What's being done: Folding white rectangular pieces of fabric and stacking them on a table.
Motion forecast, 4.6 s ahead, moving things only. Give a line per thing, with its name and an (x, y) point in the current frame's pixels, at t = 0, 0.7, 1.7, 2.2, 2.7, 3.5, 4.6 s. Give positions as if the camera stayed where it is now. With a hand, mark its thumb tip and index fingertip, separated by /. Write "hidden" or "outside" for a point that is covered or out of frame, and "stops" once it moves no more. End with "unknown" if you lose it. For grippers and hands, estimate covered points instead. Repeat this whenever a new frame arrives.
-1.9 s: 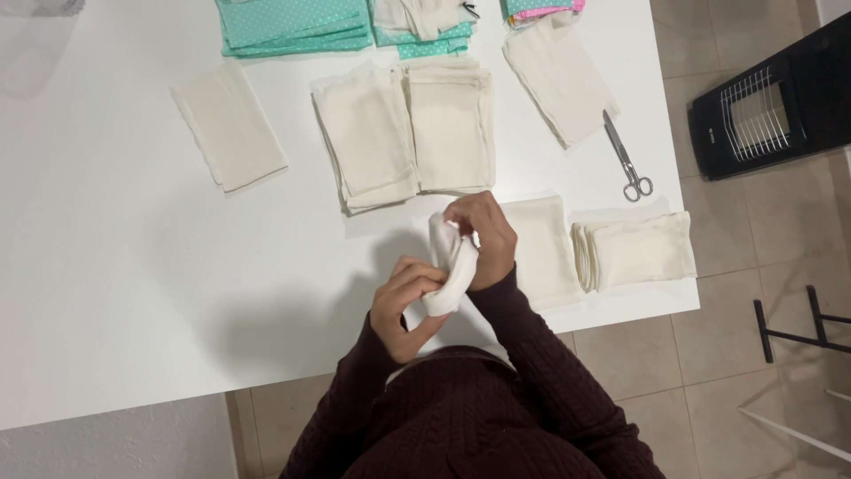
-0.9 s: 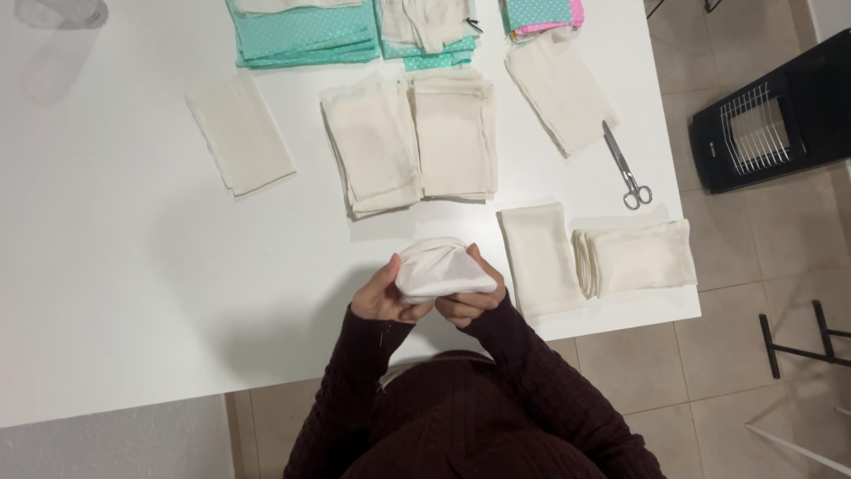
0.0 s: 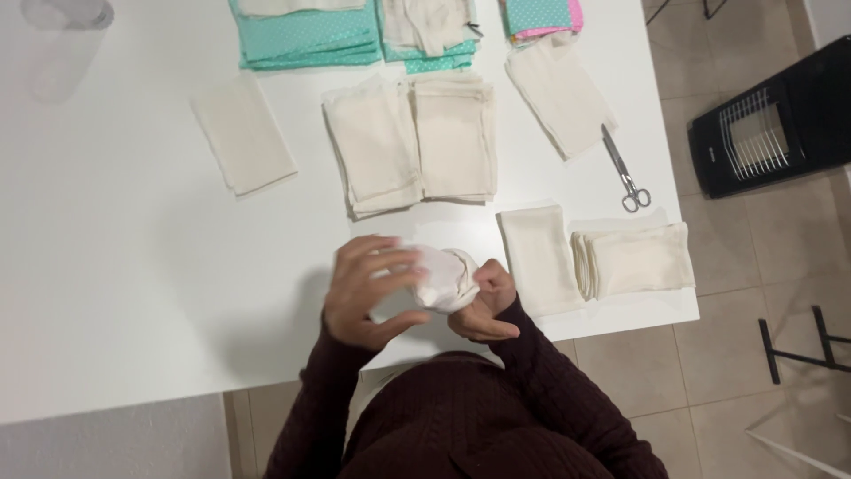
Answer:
white fabric piece: (441, 279) (414, 259) (438, 240) (442, 281) (443, 282) (425, 286) (431, 301)
left hand: (429, 310)/(414, 269) (363, 244)/(369, 233) (373, 253)/(383, 254) (435, 289)/(446, 269) (438, 297)/(446, 265) (405, 269)/(395, 243) (401, 274)/(391, 270)
right hand: (487, 264)/(437, 281) (468, 243)/(463, 234) (488, 257)/(487, 255) (485, 275)/(487, 270) (491, 275)/(493, 263) (460, 279)/(471, 253) (467, 317)/(475, 308)

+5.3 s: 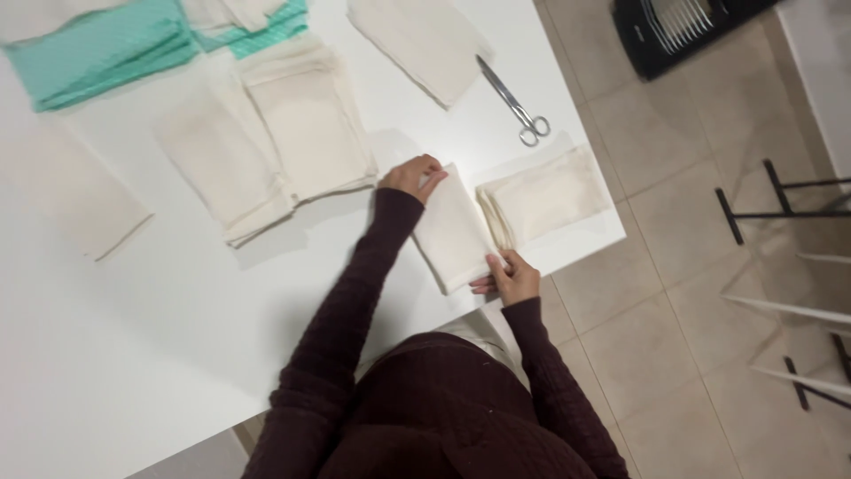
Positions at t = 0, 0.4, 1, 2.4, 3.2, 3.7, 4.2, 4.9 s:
white fabric piece: (226, 162) (220, 145) (227, 152) (312, 290) (361, 304) (360, 333) (335, 343) (328, 324)
left hand: (445, 175)/(438, 171) (259, 192)/(257, 187) (247, 190)/(254, 192) (306, 305)/(280, 307) (297, 317)/(332, 314) (337, 384)/(351, 361) (296, 330)/(303, 344) (297, 314)/(301, 311)
right hand: (492, 255)/(489, 256) (525, 259)/(528, 289) (354, 253)/(363, 254) (309, 284)/(321, 279) (372, 275)/(362, 280) (347, 289)/(342, 302) (379, 336)/(350, 336) (354, 339)/(333, 340)

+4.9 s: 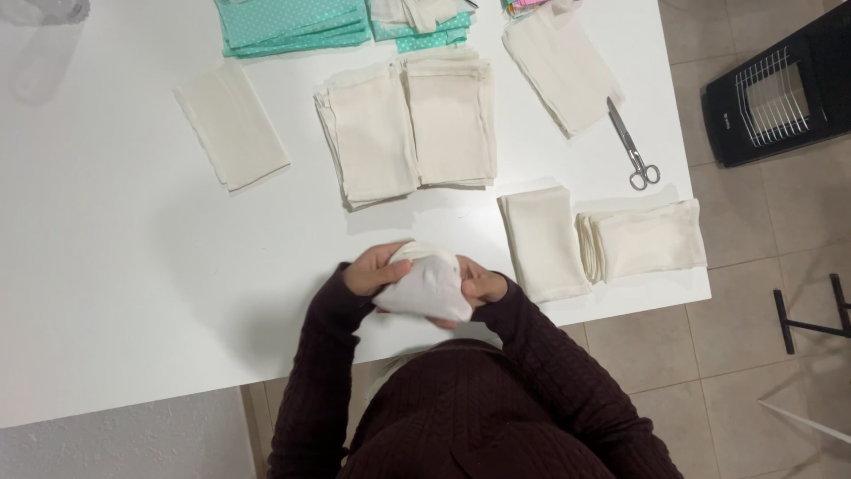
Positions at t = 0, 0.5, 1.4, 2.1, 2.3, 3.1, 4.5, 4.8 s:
white fabric piece: (425, 283) (420, 258) (409, 252) (408, 263) (405, 263) (409, 282) (424, 273) (415, 265)
left hand: (405, 264)/(409, 263) (399, 255)/(391, 256) (329, 259)/(330, 255) (326, 262)/(336, 262) (317, 261)/(325, 256) (398, 301)/(396, 273) (401, 276)/(406, 271) (354, 270)/(369, 261)
right hand: (465, 292)/(445, 289) (424, 274)/(418, 262) (467, 216)/(457, 215) (472, 233)/(466, 230) (473, 231)/(470, 226) (436, 273)/(447, 264) (454, 291)/(451, 264) (482, 236)/(480, 224)

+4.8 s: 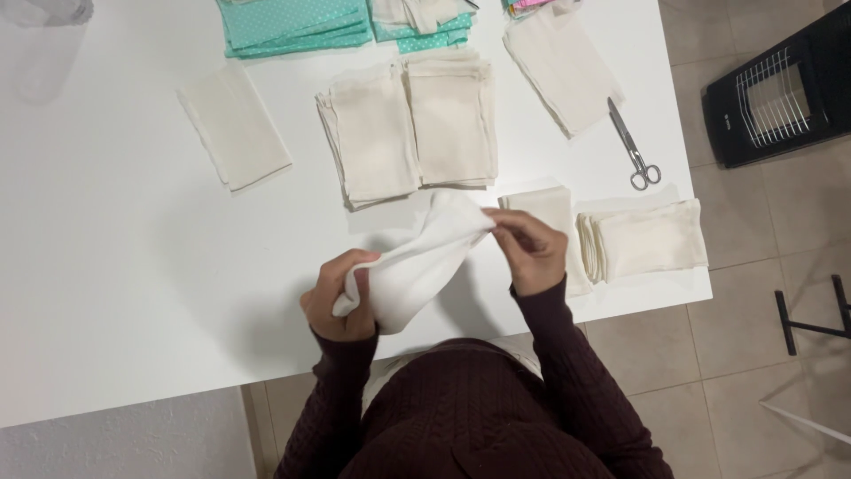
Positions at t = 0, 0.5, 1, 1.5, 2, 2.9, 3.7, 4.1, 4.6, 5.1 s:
white fabric piece: (418, 262) (408, 280) (429, 269) (453, 243) (449, 254) (527, 308) (575, 224) (595, 214) (578, 196) (584, 164)
left hand: (357, 266)/(371, 258) (370, 264)/(379, 256) (387, 254)/(372, 228) (439, 276)/(430, 250) (387, 247)/(392, 246) (508, 306)/(517, 302) (523, 188)/(535, 196) (559, 195)/(562, 174) (555, 188)/(545, 178) (567, 156)/(561, 176)
right hand: (485, 233)/(483, 221) (432, 268)/(422, 259) (487, 244)/(478, 256) (477, 255)/(469, 227) (532, 217)/(522, 255) (496, 317)/(514, 253) (550, 294)/(544, 287) (561, 262)/(560, 261) (546, 246)/(547, 241) (551, 227)/(549, 223)

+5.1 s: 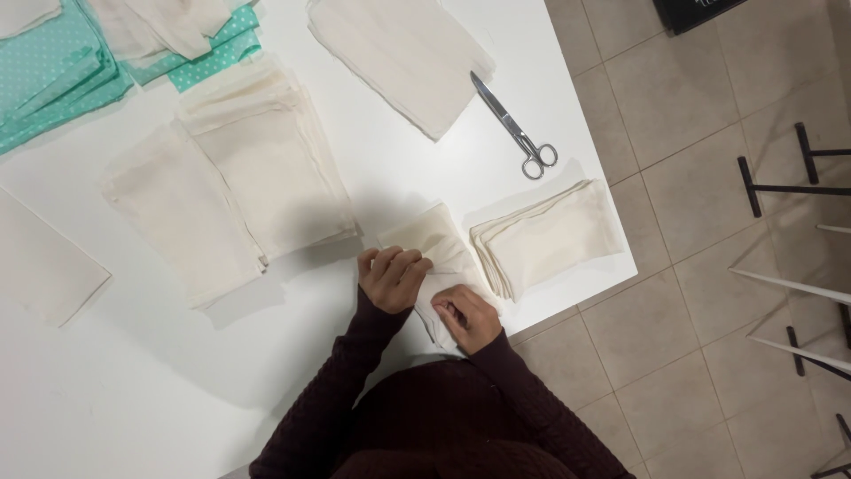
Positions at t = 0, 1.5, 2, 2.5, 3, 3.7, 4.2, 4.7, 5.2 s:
white fabric piece: (440, 266) (474, 311) stops
white fabric piece: (183, 218) (183, 218) (183, 218) (183, 218) (183, 218) (212, 251) outside outside outside
left hand: (422, 250)/(424, 266) (331, 322)/(294, 294) (175, 395)/(115, 395) (259, 389)/(213, 371) (268, 361)/(208, 344) (258, 317)/(256, 313) unknown
right hand: (435, 306)/(432, 302) (431, 395)/(421, 372) (387, 408)/(374, 390) (354, 418)/(341, 404) (341, 426)/(328, 413) (381, 416)/(370, 408) (349, 423)/(340, 417) outside outside

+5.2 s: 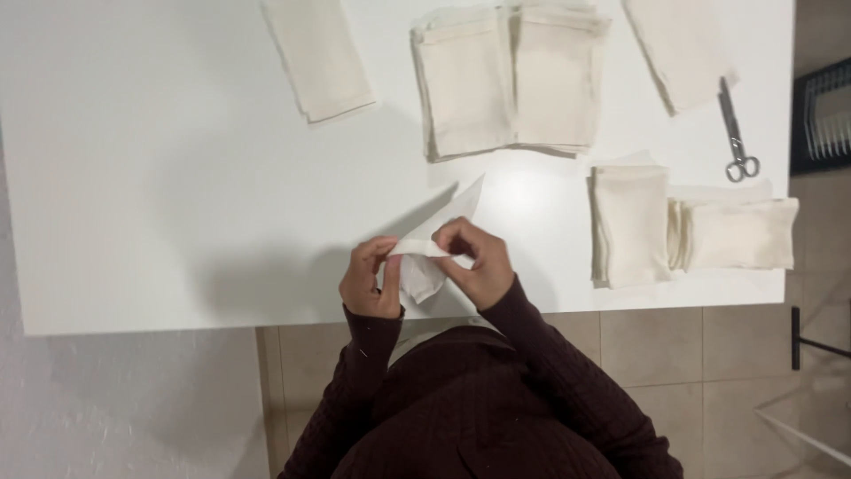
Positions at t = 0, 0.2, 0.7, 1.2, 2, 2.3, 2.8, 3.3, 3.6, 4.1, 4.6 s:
white fabric piece: (428, 246) (464, 249) (556, 230) (570, 213) (587, 225) (550, 224) (555, 228) (589, 238) (575, 259) (597, 249) (609, 271)
left hand: (398, 254)/(394, 238) (430, 238)/(432, 236) (555, 248)/(528, 196) (575, 252)/(572, 252) (563, 245)/(548, 243) (508, 187)/(501, 193) (530, 177)/(522, 169) (547, 273)/(535, 284) (533, 254)/(538, 280) (498, 233)/(558, 248) (540, 302)/(576, 293)
right hand: (427, 254)/(443, 248) (478, 234)/(485, 230) (538, 222)/(548, 223) (560, 198)/(581, 192) (562, 195)/(586, 205) (538, 248)/(553, 263) (541, 256)/(549, 271) (565, 209)/(573, 194) (564, 236)/(548, 220) (648, 240)/(630, 277) (619, 245)/(628, 300)

